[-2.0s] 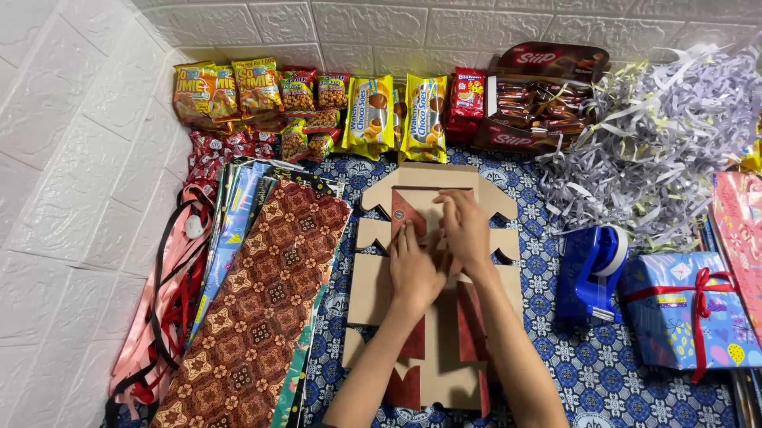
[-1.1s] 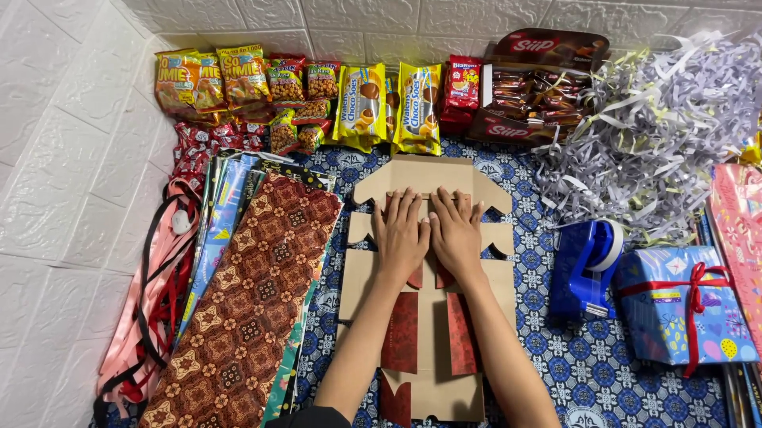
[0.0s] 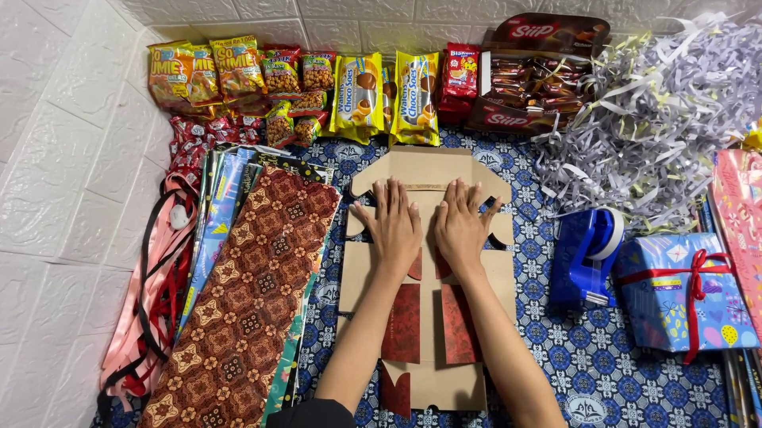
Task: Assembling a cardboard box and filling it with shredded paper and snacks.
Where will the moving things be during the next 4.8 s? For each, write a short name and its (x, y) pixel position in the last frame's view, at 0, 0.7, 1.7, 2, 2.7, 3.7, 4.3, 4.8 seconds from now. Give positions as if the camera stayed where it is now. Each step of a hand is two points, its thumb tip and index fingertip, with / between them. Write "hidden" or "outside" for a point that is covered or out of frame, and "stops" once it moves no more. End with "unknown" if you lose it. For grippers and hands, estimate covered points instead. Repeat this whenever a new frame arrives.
brown cardboard box blank with red printed outside: (430, 285) (430, 286) (427, 249) stops
left hand: (414, 204)/(401, 183) (420, 210)/(406, 184) (413, 220)/(415, 194) (370, 236)/(371, 212) (400, 326)/(401, 314) (343, 341)/(347, 325) (389, 320)/(395, 293) (388, 317)/(393, 284)
right hand: (443, 202)/(453, 181) (432, 211)/(443, 184) (442, 219)/(433, 202) (490, 235)/(481, 214) (465, 318)/(456, 295) (457, 358)/(447, 320) (448, 307)/(448, 285) (447, 322)/(446, 293)

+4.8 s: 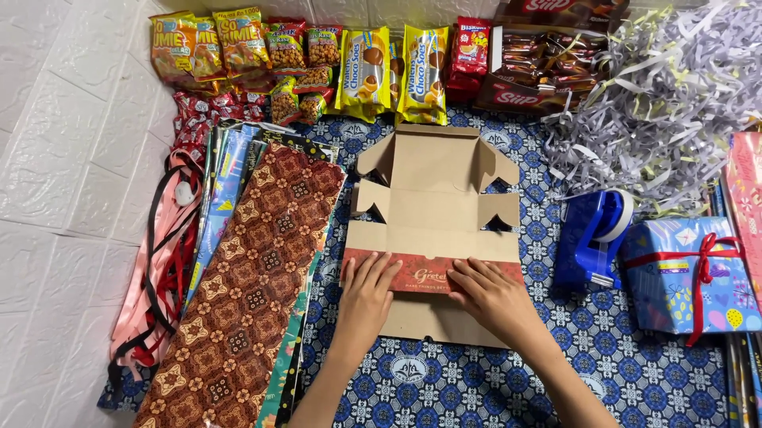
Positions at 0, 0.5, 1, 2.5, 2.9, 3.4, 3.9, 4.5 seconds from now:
left hand: (393, 295)/(399, 262) (409, 238)/(404, 232) (402, 211)/(391, 196) (423, 233)/(422, 205) (411, 229)/(390, 199) (425, 234)/(419, 201) (423, 207)/(409, 194) (424, 210)/(428, 178)
right hand: (452, 300)/(452, 272) (474, 236)/(488, 240) (474, 207)/(494, 208) (431, 238)/(439, 207) (460, 232)/(484, 203) (438, 239)/(443, 206) (458, 205)/(458, 191) (442, 203)/(438, 177)

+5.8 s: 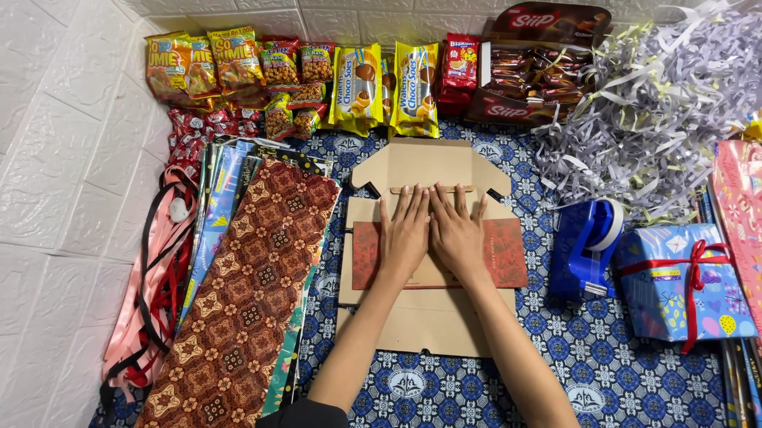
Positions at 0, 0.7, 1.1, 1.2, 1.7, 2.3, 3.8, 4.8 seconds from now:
brown cardboard box blank with red printed outside: (431, 233) (431, 233) (431, 232) (431, 232) (430, 233) (432, 232) (432, 241) (408, 203)
left hand: (427, 219)/(427, 192) (421, 220)/(421, 191) (421, 220)/(422, 190) (416, 217)/(412, 188) (423, 222)/(424, 190) (425, 221)/(429, 193) (359, 338)/(372, 360) (374, 224)/(414, 206)
right hand: (431, 216)/(430, 189) (434, 215)/(433, 188) (437, 215)/(432, 189) (443, 212)/(442, 187) (434, 213)/(438, 187) (443, 224)/(435, 201) (450, 334)/(445, 326) (448, 293)/(441, 289)

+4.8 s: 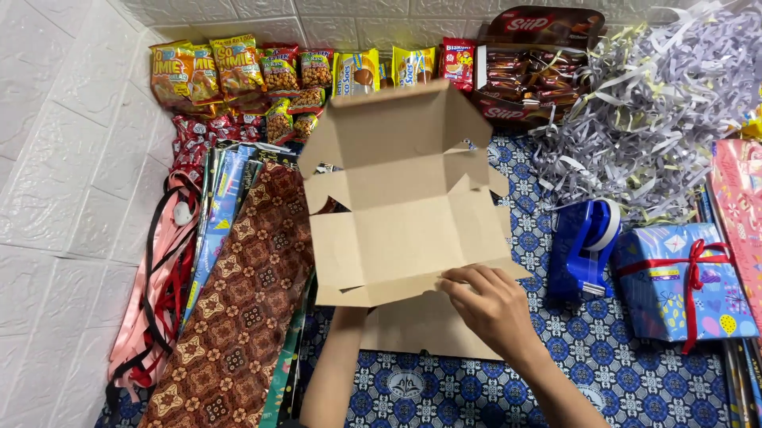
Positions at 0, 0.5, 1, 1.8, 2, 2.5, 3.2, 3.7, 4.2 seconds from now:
brown cardboard box blank with red printed outside: (402, 204) (415, 194) (414, 196) (415, 197) (415, 200) (426, 209) stops
left hand: (369, 225)/(410, 207) (312, 241)/(341, 227) (353, 258)/(329, 244) (367, 262)/(359, 244) (373, 268)/(367, 254) (386, 275)/(368, 262) (364, 257)/(374, 241) (367, 238)/(371, 226) (369, 238)/(370, 226)
right hand: (443, 292)/(436, 288) (439, 290)/(435, 270) (494, 288)/(483, 267) (475, 274)/(482, 270) (475, 272)/(484, 269) (476, 267)/(484, 245) (378, 291)/(381, 258) (377, 298)/(376, 268) (378, 277)/(380, 260)

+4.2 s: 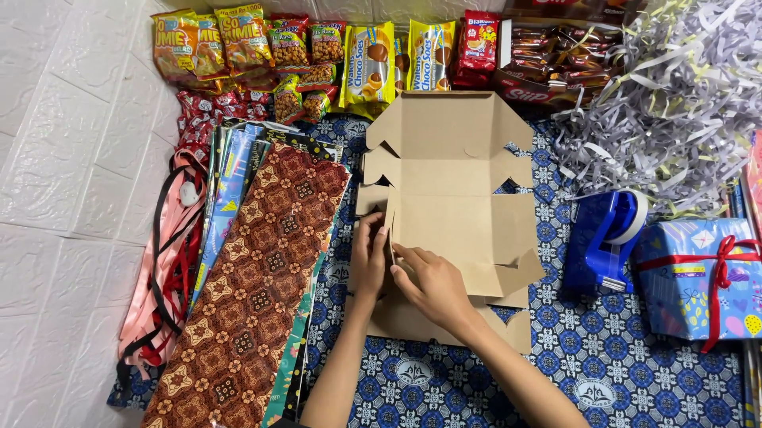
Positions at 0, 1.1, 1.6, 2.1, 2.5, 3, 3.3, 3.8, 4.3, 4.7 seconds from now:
brown cardboard box blank with red printed outside: (446, 196) (448, 197) (448, 197) (448, 198) (449, 197) (459, 211) (460, 213) (442, 220) stops
left hand: (383, 226)/(383, 214) (382, 229)/(388, 224) (386, 230)/(392, 228) (391, 229)/(395, 224) (394, 230)/(394, 220) (411, 241)/(393, 214) (445, 231)/(442, 210) (497, 265)/(490, 257) (485, 259)/(485, 251) (485, 261)/(485, 253)
right hand: (392, 268)/(394, 249) (398, 252)/(401, 244) (400, 243)/(405, 242) (400, 243)/(405, 243) (404, 245)/(406, 242) (547, 253)/(545, 232) (532, 258)/(557, 236) (512, 275)/(513, 264) (512, 279)/(505, 263) (502, 267)/(502, 249)

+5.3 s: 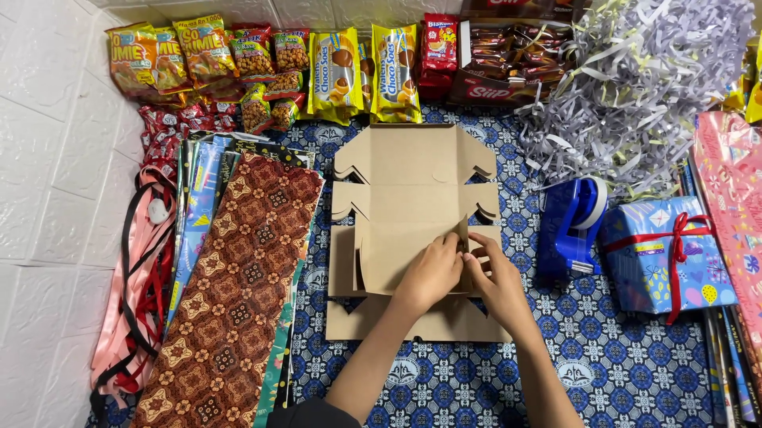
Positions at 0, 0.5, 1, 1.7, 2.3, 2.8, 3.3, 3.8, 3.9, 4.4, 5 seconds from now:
left hand: (459, 254)/(457, 244) (363, 214)/(364, 203) (359, 214)/(359, 220) (360, 214)/(356, 208) (384, 220)/(371, 204) (367, 218)/(363, 204) (369, 218)/(364, 204) (366, 217)/(361, 200) (364, 217)/(361, 199) (356, 220)/(363, 212) (354, 216)/(359, 212)
right hand: (466, 256)/(469, 235) (489, 230)/(480, 214) (485, 216)/(472, 207) (485, 221)/(472, 207) (510, 224)/(496, 203) (512, 224)/(490, 200) (507, 225)/(482, 204) (503, 223)/(480, 205) (503, 222)/(481, 207) (489, 224)/(475, 209) (487, 225)/(474, 211)

